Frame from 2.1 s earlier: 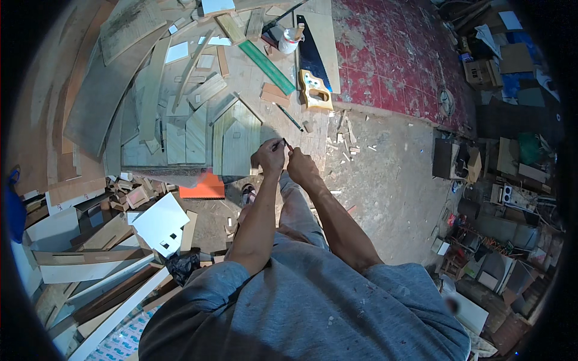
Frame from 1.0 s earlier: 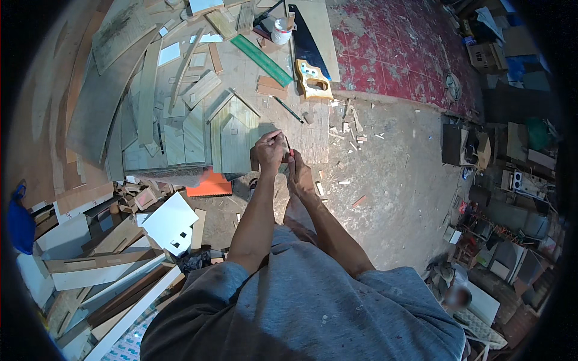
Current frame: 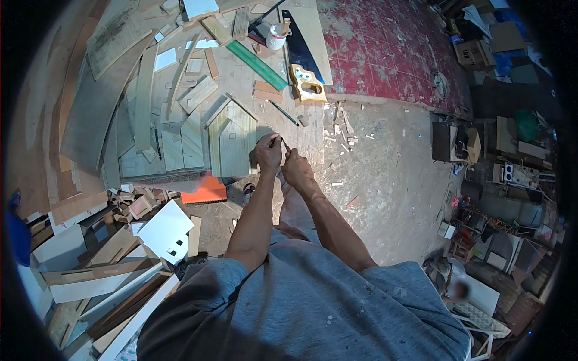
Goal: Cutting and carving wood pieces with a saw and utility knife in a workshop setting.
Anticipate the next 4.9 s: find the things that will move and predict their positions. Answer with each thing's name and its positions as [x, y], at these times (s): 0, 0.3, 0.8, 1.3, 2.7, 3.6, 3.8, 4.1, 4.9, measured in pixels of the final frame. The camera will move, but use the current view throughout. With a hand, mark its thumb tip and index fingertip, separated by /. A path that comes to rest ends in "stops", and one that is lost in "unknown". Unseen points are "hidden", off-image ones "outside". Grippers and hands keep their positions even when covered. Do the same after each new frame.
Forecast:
red utility knife: [288, 150] [287, 151] [286, 153] [284, 154] [335, 121] [328, 121] [323, 119] [318, 126] [286, 154]
small pale wood piece: [278, 142] [278, 142] [277, 142] [274, 143] [309, 128] [293, 133] [287, 135] [279, 130] [279, 139]
left hand: [278, 137]/[277, 134] [277, 137]/[276, 134] [276, 137]/[276, 134] [272, 139]/[269, 138] [311, 140]/[311, 122] [294, 142]/[290, 126] [289, 146]/[283, 127] [283, 140]/[276, 125] [275, 141]/[276, 133]
right hand: [287, 154]/[292, 157] [285, 156]/[291, 158] [283, 158]/[290, 161] [280, 158]/[287, 161] [316, 132]/[313, 127] [302, 132]/[298, 130] [296, 133]/[296, 130] [309, 126]/[311, 126] [287, 154]/[284, 162]

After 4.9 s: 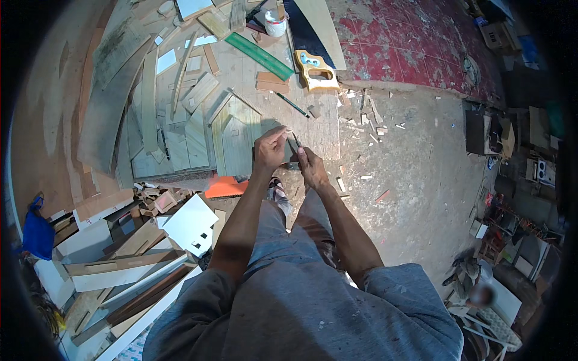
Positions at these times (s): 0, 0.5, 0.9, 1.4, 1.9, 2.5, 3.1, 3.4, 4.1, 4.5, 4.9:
red utility knife: [298, 149] [295, 147] [296, 147] [295, 149] [295, 148] [292, 149] [295, 150] [293, 148] [299, 142] [310, 132] [312, 138]
small pale wood piece: [289, 133] [287, 133] [288, 133] [287, 134] [286, 134] [285, 134] [286, 134] [286, 134] [282, 133] [291, 134] [291, 151]
right hand: [298, 149]/[297, 157] [296, 148]/[295, 154] [297, 148]/[295, 155] [296, 149]/[295, 153] [296, 150]/[295, 155] [295, 147]/[296, 152] [294, 150]/[294, 155] [292, 149]/[295, 155] [300, 145]/[297, 155] [295, 137]/[295, 140] [297, 139]/[297, 148]

